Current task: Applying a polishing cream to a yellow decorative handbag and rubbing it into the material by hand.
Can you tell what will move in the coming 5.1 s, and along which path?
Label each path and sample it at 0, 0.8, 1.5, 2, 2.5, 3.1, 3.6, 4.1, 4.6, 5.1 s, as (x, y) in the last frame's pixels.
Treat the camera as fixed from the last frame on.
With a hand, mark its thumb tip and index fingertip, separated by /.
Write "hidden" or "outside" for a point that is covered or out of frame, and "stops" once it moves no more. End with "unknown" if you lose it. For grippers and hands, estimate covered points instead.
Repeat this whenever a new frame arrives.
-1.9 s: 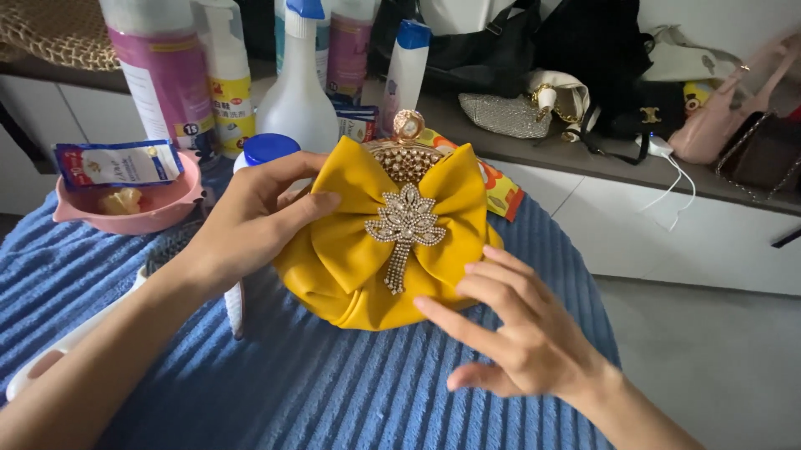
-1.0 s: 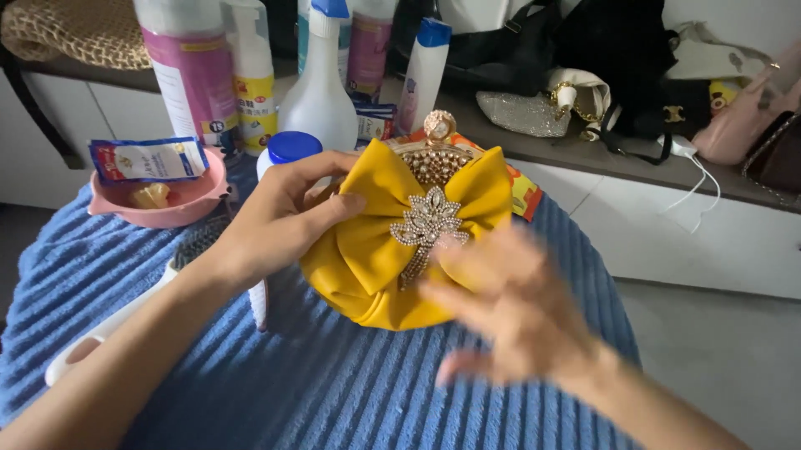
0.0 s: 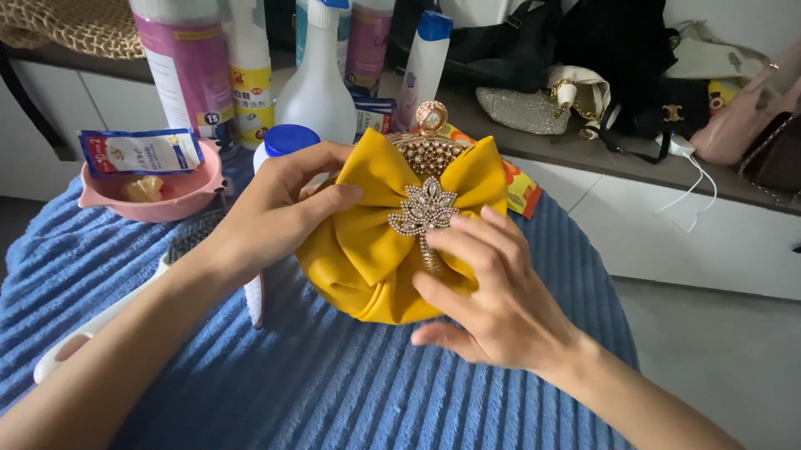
left hand: (357, 185)/(381, 166) (359, 187)/(383, 165) (398, 281)/(397, 164) (380, 305)/(383, 167) (374, 307)/(378, 165) (373, 294)/(373, 173) (376, 299)/(378, 169) (375, 295)/(380, 163) (372, 299)/(377, 167) (376, 294)/(375, 161)
right hand: (415, 348)/(421, 281) (377, 349)/(380, 244) (362, 327)/(408, 284) (369, 353)/(397, 265) (375, 441)/(398, 288) (383, 334)/(402, 232) (413, 357)/(435, 255) (403, 361)/(433, 260) (465, 353)/(469, 272) (406, 437)/(428, 309)

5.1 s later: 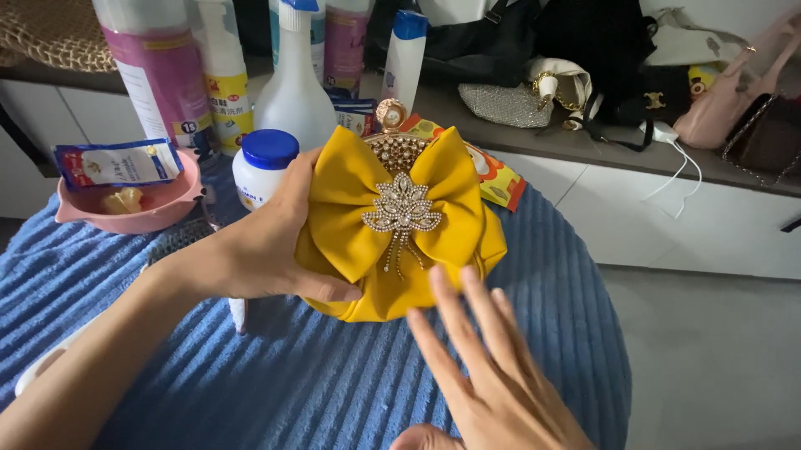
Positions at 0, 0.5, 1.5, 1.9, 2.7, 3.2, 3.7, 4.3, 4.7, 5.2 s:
right hand: (393, 436)/(409, 308) (480, 337)/(458, 305) (378, 385)/(348, 325) (464, 347)/(454, 329) (387, 329)/(389, 320) (375, 319)/(357, 305) (384, 325)/(412, 318) (388, 340)/(378, 333) (375, 328)/(367, 299) (376, 319)/(374, 310)

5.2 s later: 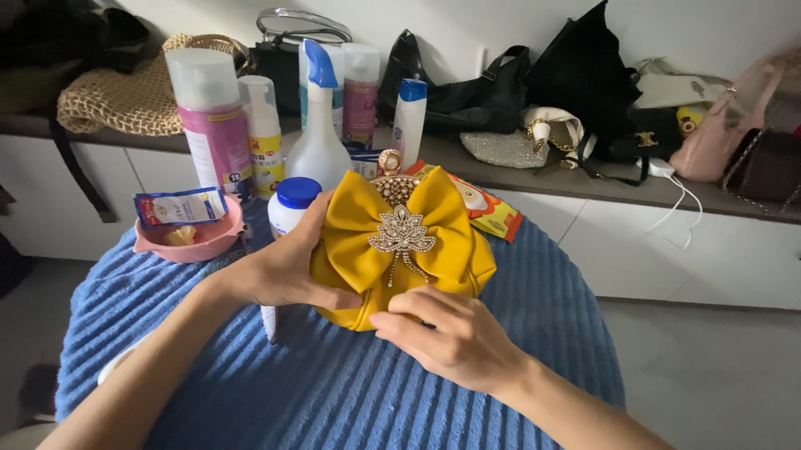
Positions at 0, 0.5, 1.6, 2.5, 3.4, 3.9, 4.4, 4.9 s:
right hand: (380, 326)/(378, 316) (403, 345)/(386, 340) (453, 340)/(455, 328) (362, 378)/(380, 272) (366, 392)/(390, 302) (341, 353)/(380, 256) (395, 420)/(398, 313) (385, 365)/(424, 265)

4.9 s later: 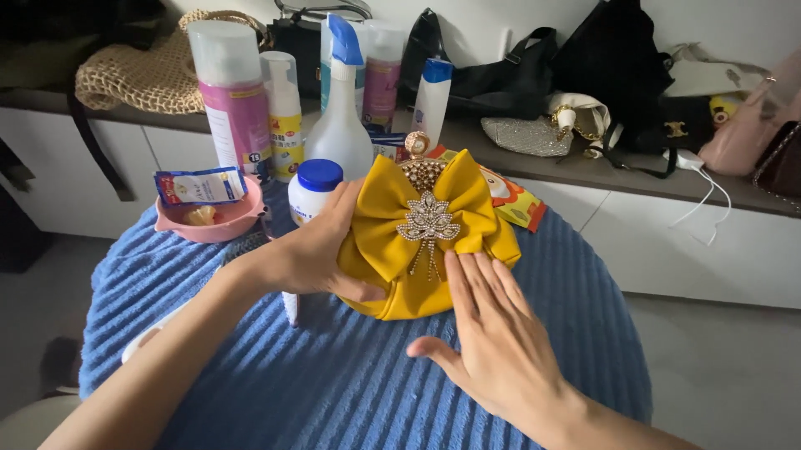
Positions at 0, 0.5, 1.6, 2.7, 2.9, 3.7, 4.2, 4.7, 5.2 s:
yellow handbag with bow and chain: (428, 234) (429, 236) (423, 235) (428, 236) (431, 239) (428, 236) (426, 237) (426, 236) (501, 202)
left hand: (385, 298)/(389, 185) (384, 298)/(388, 183) (384, 296)/(389, 181) (387, 299)/(387, 185) (385, 306)/(392, 181) (382, 301)/(387, 189) (378, 300)/(387, 193) (377, 307)/(386, 215) (410, 247)/(412, 113)
right hand: (409, 351)/(451, 252) (454, 373)/(455, 285) (435, 391)/(453, 293) (462, 384)/(463, 296) (440, 341)/(468, 265) (485, 392)/(466, 318) (467, 335)/(444, 325) (495, 238)/(505, 209) (597, 239)/(620, 202)

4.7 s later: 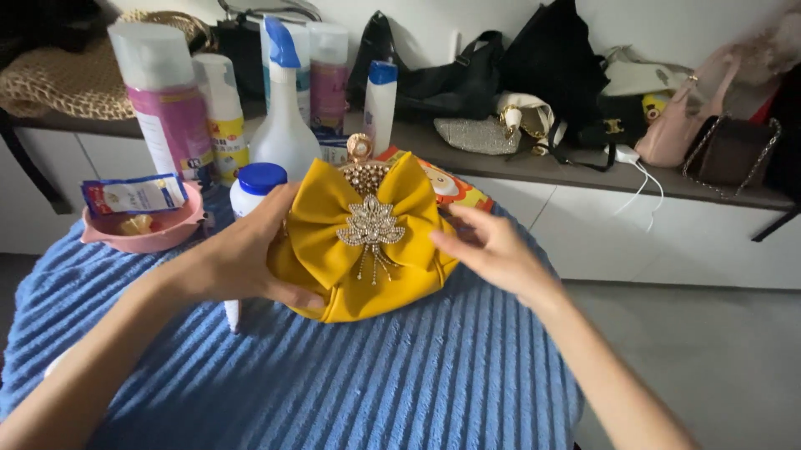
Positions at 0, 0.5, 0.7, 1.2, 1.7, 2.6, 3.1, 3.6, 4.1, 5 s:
yellow handbag with bow and chain: (367, 235) (423, 198) (403, 229) (372, 294) (361, 294) (359, 298) (356, 298) (370, 297) (388, 297) (369, 287)
left hand: (317, 307)/(325, 215) (345, 246)/(328, 115) (340, 234)/(343, 145) (283, 320)/(335, 228) (358, 421)/(354, 362) (332, 405)/(355, 373) (330, 410)/(352, 365) (313, 314)/(288, 281) (258, 288)/(314, 243) (374, 409)/(380, 278)
right hand: (431, 234)/(446, 206) (510, 229)/(528, 194) (440, 303)/(425, 308) (448, 385)/(432, 383) (350, 323)/(336, 288) (279, 327)/(267, 273) (335, 302)/(322, 268) (395, 273)/(411, 264) outside outside/(365, 363)

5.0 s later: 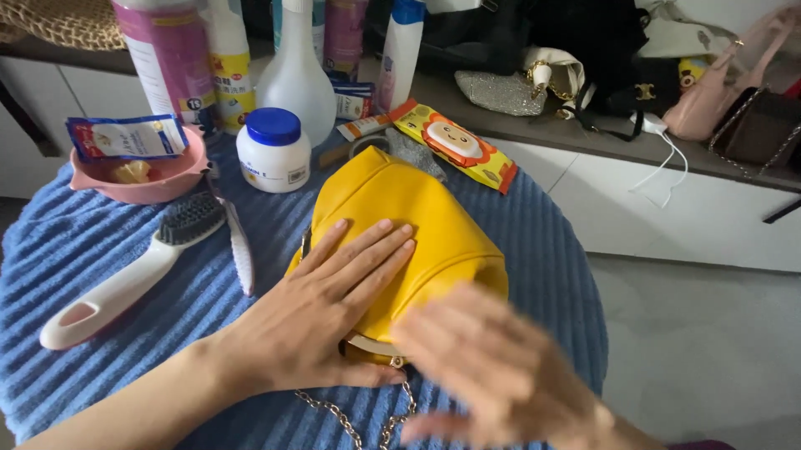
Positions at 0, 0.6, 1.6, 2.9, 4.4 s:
yellow handbag with bow and chain: (400, 252) (400, 251) (410, 261) (412, 256) (368, 290)
white cream jar with blue lid: (273, 150) (273, 150) (273, 150) (273, 150) (261, 184)
left hand: (403, 381)/(413, 243) (403, 383)/(414, 245) (372, 366)/(391, 277) (428, 304)/(385, 291) (296, 260)/(176, 101)
right hand: (406, 440)/(398, 336) (421, 405)/(422, 315) (495, 343)/(489, 301) (552, 323)/(543, 311) (195, 153)/(267, 154)

